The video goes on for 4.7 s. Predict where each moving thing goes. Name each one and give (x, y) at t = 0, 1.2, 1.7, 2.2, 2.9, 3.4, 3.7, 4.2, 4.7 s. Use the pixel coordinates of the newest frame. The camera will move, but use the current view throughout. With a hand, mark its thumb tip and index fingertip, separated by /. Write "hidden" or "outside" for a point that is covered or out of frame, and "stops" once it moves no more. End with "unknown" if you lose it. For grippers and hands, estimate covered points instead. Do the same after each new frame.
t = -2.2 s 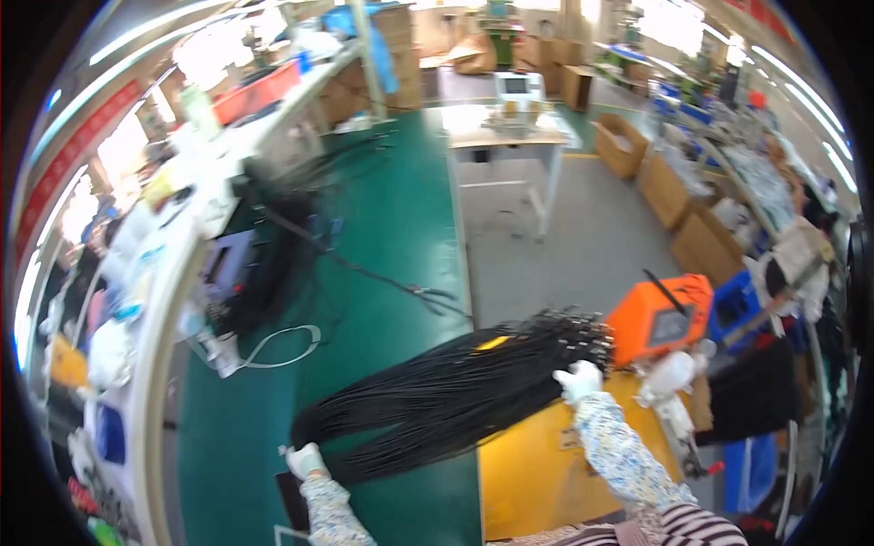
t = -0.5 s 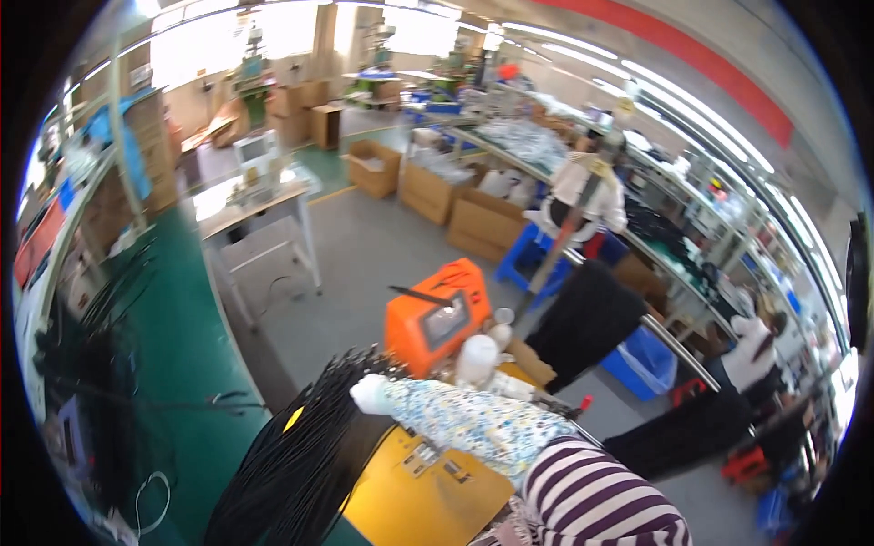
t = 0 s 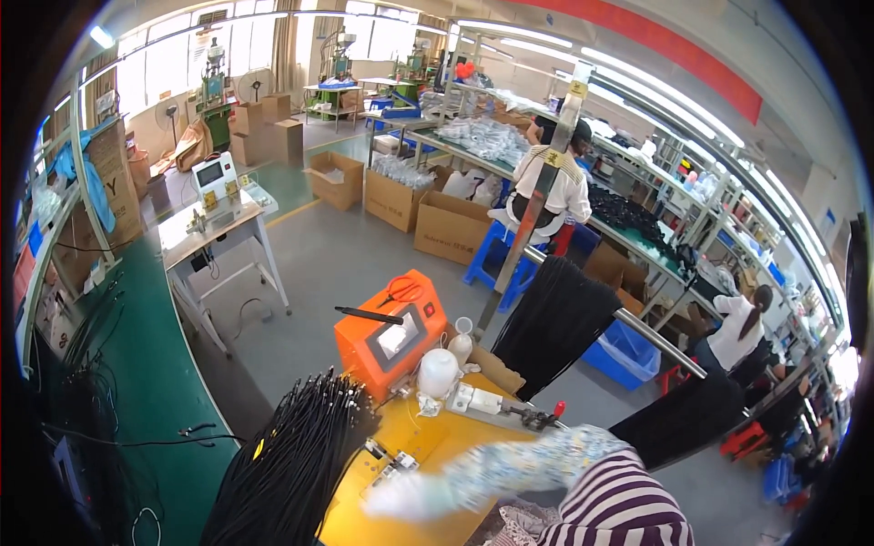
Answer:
right hand: (370, 525)/(354, 521) (391, 530)/(381, 519) (353, 474)/(346, 457) (350, 459)/(344, 439) (456, 502)/(455, 481) (471, 510)/(464, 499) (497, 505)/(490, 502) (374, 407)/(372, 403) (345, 390)/(345, 389)

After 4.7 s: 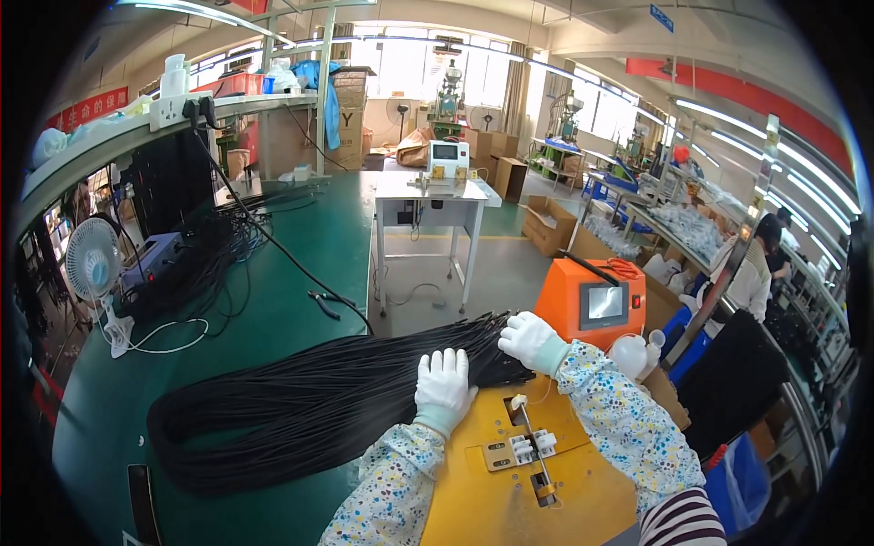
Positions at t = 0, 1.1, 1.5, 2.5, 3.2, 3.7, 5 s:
black cable: hidden (439, 442) (440, 444) (433, 441) (425, 440) (391, 491) (391, 491)
black cable: hidden hidden hidden hidden (498, 409) (469, 417) (443, 426)
left hand: (473, 390)/(460, 354) (516, 457)/(513, 442) (513, 460)/(515, 450) (499, 463)/(522, 445) (494, 457)/(502, 437) (527, 469)/(544, 448) (495, 462)/(510, 441)
right hand: (510, 351)/(512, 350) (535, 448)/(534, 442) (536, 452)/(533, 443) (498, 357)/(499, 356) (569, 406)/(561, 395) (536, 463)/(535, 452) (549, 386)/(539, 375)

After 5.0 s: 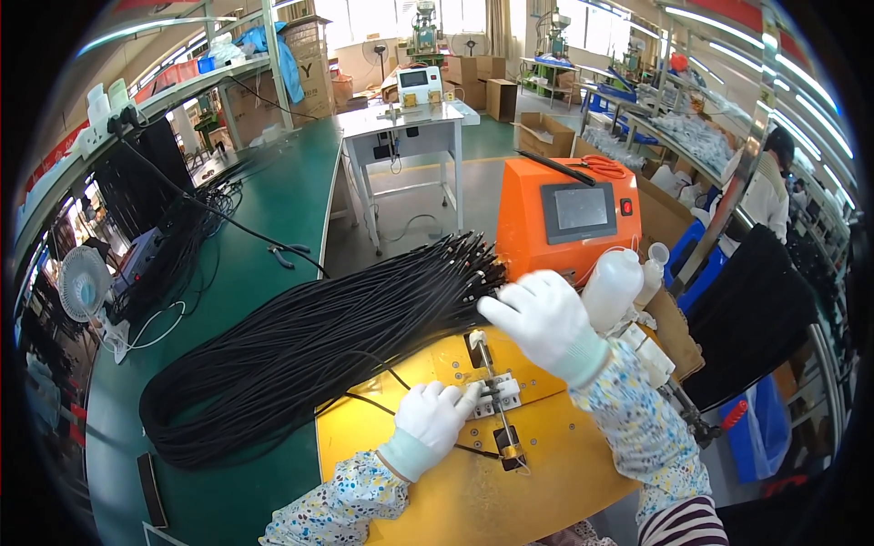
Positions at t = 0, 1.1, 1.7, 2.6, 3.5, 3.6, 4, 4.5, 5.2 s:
black cable: (392, 373) (358, 453) (329, 461) stops
black cable: (444, 332) (446, 367) (381, 419) (390, 410) stops
black cable: hidden hidden hidden hidden (446, 362) (447, 357) (398, 388) (395, 376) (397, 378)
left hand: (459, 412)/(475, 386) (458, 516)/(464, 508) (469, 416)/(478, 395) (461, 414)/(481, 390) (459, 411)/(468, 388) (463, 430)/(476, 408) (479, 422)/(484, 403) (460, 413)/(480, 387) (463, 415)/(479, 387)
right hand: (508, 320)/(491, 306) (538, 362)/(533, 355) (505, 399)/(501, 392) (443, 293)/(440, 288) (548, 351)/(539, 333) (542, 361)/(534, 342) (505, 409)/(502, 405) (497, 372)/(500, 368) (440, 285)/(437, 280)

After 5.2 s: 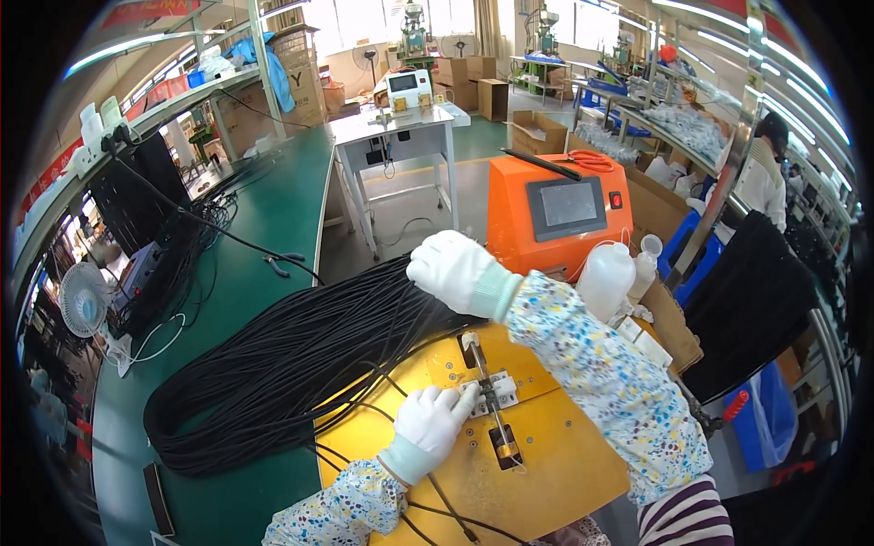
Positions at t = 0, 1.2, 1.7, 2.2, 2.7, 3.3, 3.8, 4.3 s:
black cable: (389, 381) (467, 469) stops
black cable: (414, 303) (387, 386) (385, 381) (385, 395) (390, 399) (389, 399) (388, 391) (389, 389)
right hand: (427, 288)/(424, 283) (500, 390)/(495, 382) (497, 389)/(499, 381) (497, 391)/(497, 391) (498, 391)/(497, 391) (495, 392)/(496, 391) (496, 371)/(497, 367) (457, 298)/(455, 291)

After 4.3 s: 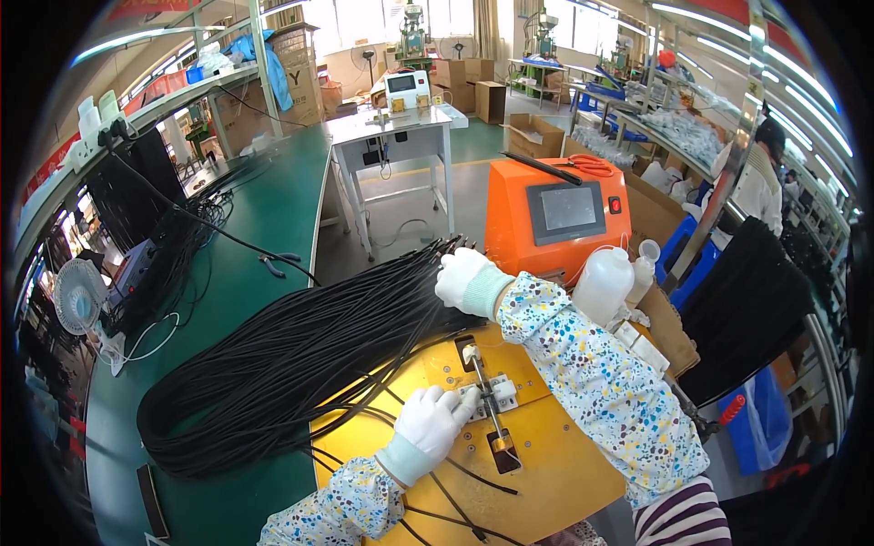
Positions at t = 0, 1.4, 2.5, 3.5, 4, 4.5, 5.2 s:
black cable: (389, 390) (470, 474) hidden hidden hidden hidden hidden
black cable: hidden (396, 382) (389, 375) (471, 469) hidden hidden hidden
black cable: hidden hidden (396, 344) (465, 377) (473, 392) stops
left hand: (457, 418)/(479, 391) (459, 416)/(478, 388) (457, 406)/(460, 385) (447, 429)/(447, 417) (459, 414)/(474, 391) (460, 415)/(479, 390) (458, 413)/(472, 386)
right hand: (459, 299)/(457, 293) (496, 398)/(495, 389) (435, 335)/(434, 334) (495, 372)/(499, 367) (498, 391)/(495, 384) (449, 306)/(448, 304) (545, 345)/(530, 330)

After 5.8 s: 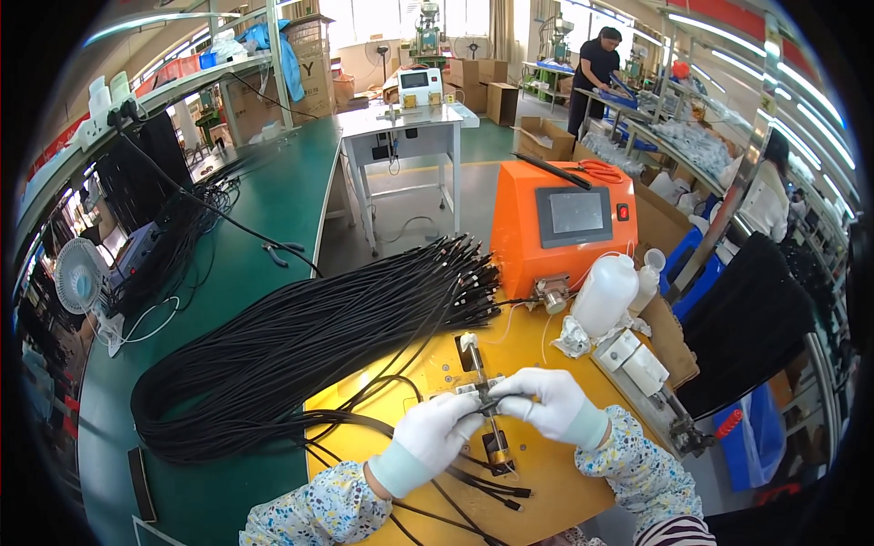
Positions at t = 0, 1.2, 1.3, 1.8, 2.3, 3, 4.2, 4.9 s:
black cable: (403, 379) (390, 368) (389, 368) (392, 369) (391, 365) (485, 504) stops
black cable: hidden hidden hidden hidden (433, 362) (383, 412) (379, 414) (368, 410)
black cable: hidden hidden hidden hidden hidden hidden (415, 337) (431, 362)
left hand: (480, 424)/(484, 397) (458, 410)/(469, 389) (455, 413)/(471, 390) (453, 417)/(474, 394) (450, 413)/(462, 390) (471, 426)/(477, 409) (458, 416)/(475, 391) (445, 416)/(459, 393)
right hand: (499, 414)/(488, 402) (498, 398)/(496, 391) (498, 392)/(497, 386) (454, 299)/(455, 298) (511, 328)/(504, 314) (491, 424)/(488, 414) (468, 296)/(468, 293) (524, 361)/(527, 355)

